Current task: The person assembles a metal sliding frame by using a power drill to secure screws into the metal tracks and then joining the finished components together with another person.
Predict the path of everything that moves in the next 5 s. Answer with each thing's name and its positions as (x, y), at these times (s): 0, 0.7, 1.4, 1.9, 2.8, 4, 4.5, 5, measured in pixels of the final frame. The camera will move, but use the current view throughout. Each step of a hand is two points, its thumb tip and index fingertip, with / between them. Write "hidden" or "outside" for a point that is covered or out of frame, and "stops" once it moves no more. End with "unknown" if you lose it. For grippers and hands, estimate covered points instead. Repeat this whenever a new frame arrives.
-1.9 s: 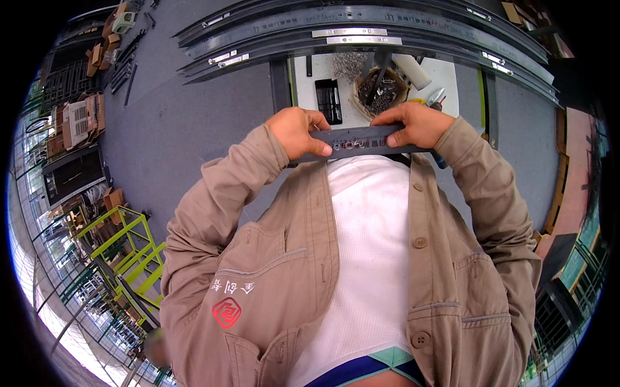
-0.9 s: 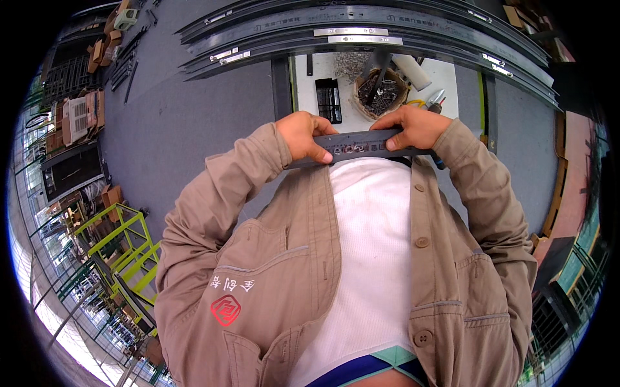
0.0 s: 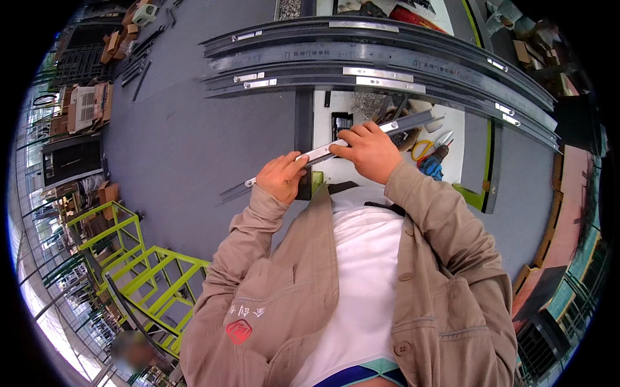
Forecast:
short dark gray metal frame rail: (327, 150) (342, 142) (333, 137) (342, 137) (338, 145) (338, 145) (337, 142) (310, 161)
blue cordless drill: (432, 164) (432, 164) (432, 164) (432, 164) (432, 164) (432, 164) (431, 166) (440, 220)
small silver screw: hidden hidden hidden hidden (452, 140) (452, 141) (456, 141) (442, 157)
left hand: (302, 173)/(306, 157) (300, 160)/(307, 147) (292, 163)/(297, 148) (295, 163)/(300, 148) (291, 165)/(297, 150) (291, 166)/(297, 152) (299, 163)/(306, 148) (285, 177)/(293, 162)
right hand: (350, 153)/(335, 148) (373, 188)/(361, 176) (381, 145)/(380, 147) (445, 143)/(447, 138) (449, 135)/(450, 146) (441, 175)/(446, 164) (431, 189)/(447, 166) (454, 239)/(459, 217)

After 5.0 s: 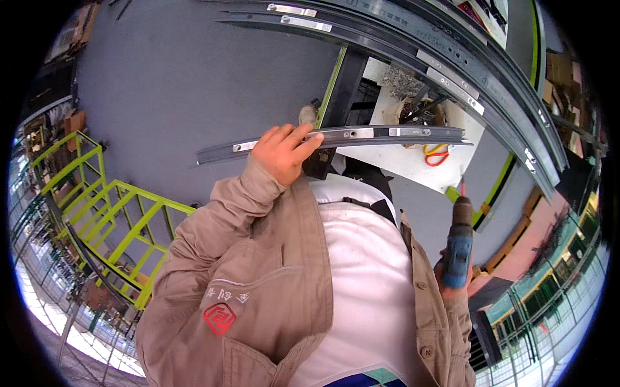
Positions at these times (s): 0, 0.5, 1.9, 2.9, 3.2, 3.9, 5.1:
short dark gray metal frame rail: (337, 136) (324, 150) (328, 154) (329, 154) (329, 155) (326, 154) (404, 53)
blue cordless drill: (458, 247) (300, 190) (276, 154) (270, 156) (276, 155) (257, 136) (486, 287)
small silver screw: (462, 169) (338, 143) (334, 141) (333, 140) (333, 141) hidden hidden
left hand: (301, 146)/(317, 132) (287, 161)/(304, 144) (300, 162)/(307, 145) (302, 162)/(307, 144) (302, 163)/(307, 146) (297, 162)/(306, 145) (388, 54)/(411, 45)
right hand: (450, 251)/(457, 229) (398, 248)/(393, 196) (383, 219)/(377, 173) (377, 221)/(372, 168) (379, 222)/(374, 169) (370, 210)/(371, 161) (424, 265)/(449, 236)

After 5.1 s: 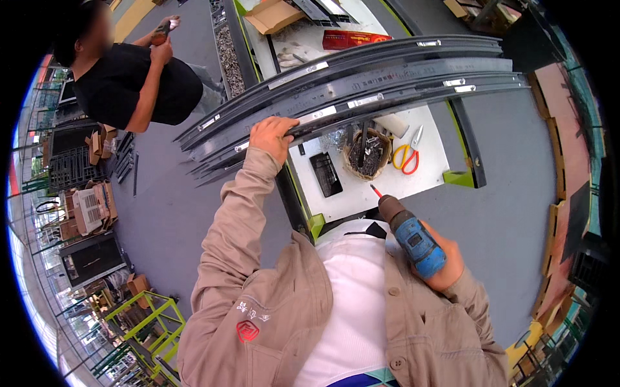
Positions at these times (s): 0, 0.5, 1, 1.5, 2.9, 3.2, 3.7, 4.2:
blue cordless drill: (413, 237) (427, 230) (460, 236) (438, 203) (378, 215) (380, 211) (369, 218) (405, 208)
small silver screw: hidden hidden hidden hidden (298, 193) (293, 191) (280, 165) (340, 133)
left hand: (290, 139)/(294, 121) (345, 160)/(351, 155) (365, 166)/(362, 167) (370, 160)/(372, 157) (290, 193)/(295, 188) (284, 191)/(291, 188) (280, 170)/(296, 166) (284, 143)/(277, 125)
right hand: (412, 258)/(414, 220) (429, 246)/(429, 215) (458, 248)/(460, 224) (441, 222)/(439, 190) (386, 246)/(365, 208) (386, 240)/(364, 210) (368, 237)/(358, 197) (395, 223)/(394, 209)

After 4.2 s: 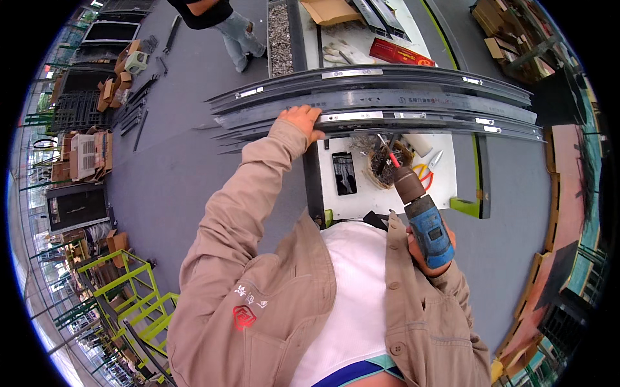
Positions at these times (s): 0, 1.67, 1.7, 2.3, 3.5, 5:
short dark gray metal frame rail: (351, 118) (325, 218) (325, 216) (320, 217) (317, 217) (418, 202)
blue cordless drill: (424, 221) (328, 238) (329, 237) (326, 237) (329, 237) (424, 178)
small silver screw: (382, 138) (300, 213) (300, 212) (301, 212) (306, 210) hidden
left hand: (320, 133)/(317, 114) (315, 227)/(313, 210) (315, 226)/(313, 209) (315, 225)/(313, 209) (312, 223)/(313, 208) (367, 228)/(357, 212)
right hand: (412, 232)/(415, 219) (338, 253)/(334, 219) (338, 252)/(335, 219) (336, 249)/(333, 220) (335, 250)/(333, 220) (425, 187)/(431, 166)

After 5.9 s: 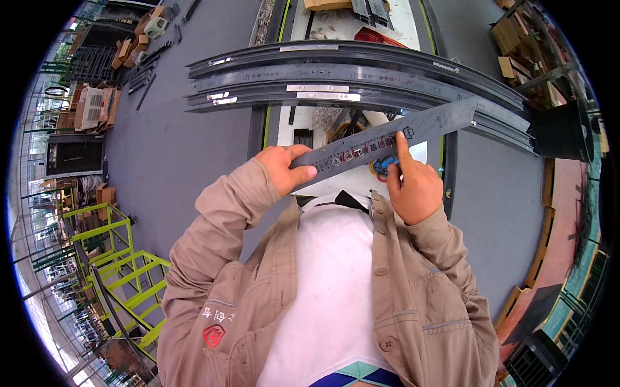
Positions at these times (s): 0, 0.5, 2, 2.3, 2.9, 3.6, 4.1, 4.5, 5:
short dark gray metal frame rail: (351, 153) (352, 174) (324, 67) (346, 64) stops
left hand: (312, 172)/(312, 159) (322, 184)/(319, 169) (257, 167)/(249, 154) (243, 121)/(223, 102) (248, 97)/(256, 80) (62, 118)/(60, 120) (41, 203)/(44, 204) (71, 194)/(72, 193) (227, 140)/(226, 140)
right hand: (393, 169)/(397, 132) (379, 185)/(383, 168) (371, 76)/(368, 59) (347, 70)/(351, 53) (258, 108)/(230, 78) (136, 325)/(125, 321) (156, 325)/(143, 306) (228, 343)/(215, 339) (191, 295)/(188, 287)

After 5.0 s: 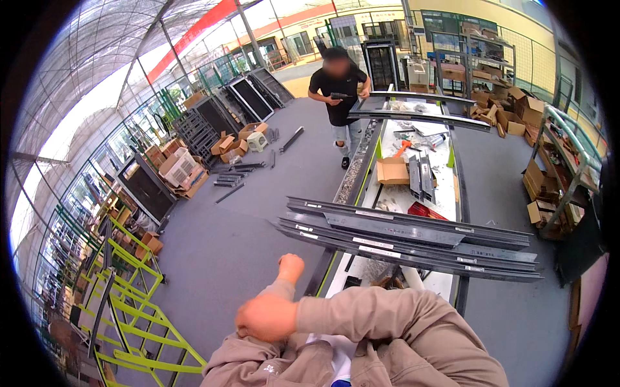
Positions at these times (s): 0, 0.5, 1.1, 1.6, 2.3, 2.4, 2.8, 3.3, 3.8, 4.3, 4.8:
left hand: (296, 265)/(294, 265) (327, 259)/(330, 258) (452, 321)/(452, 316) (449, 325)/(449, 326) (343, 340)/(373, 333) (296, 350)/(337, 346) (227, 318)/(242, 312) (246, 323)/(256, 315) (242, 349)/(258, 351) (229, 358)/(251, 363) (267, 353)/(285, 355)
right hand: (243, 331)/(242, 327) (255, 344)/(249, 334) (409, 217)/(409, 216) (497, 220)/(491, 218) (439, 301)/(422, 294) (415, 347)/(389, 330) (512, 326)/(496, 309) (563, 310)/(560, 299) (491, 340)/(477, 323) (521, 368)/(511, 355) (474, 331)/(476, 315)

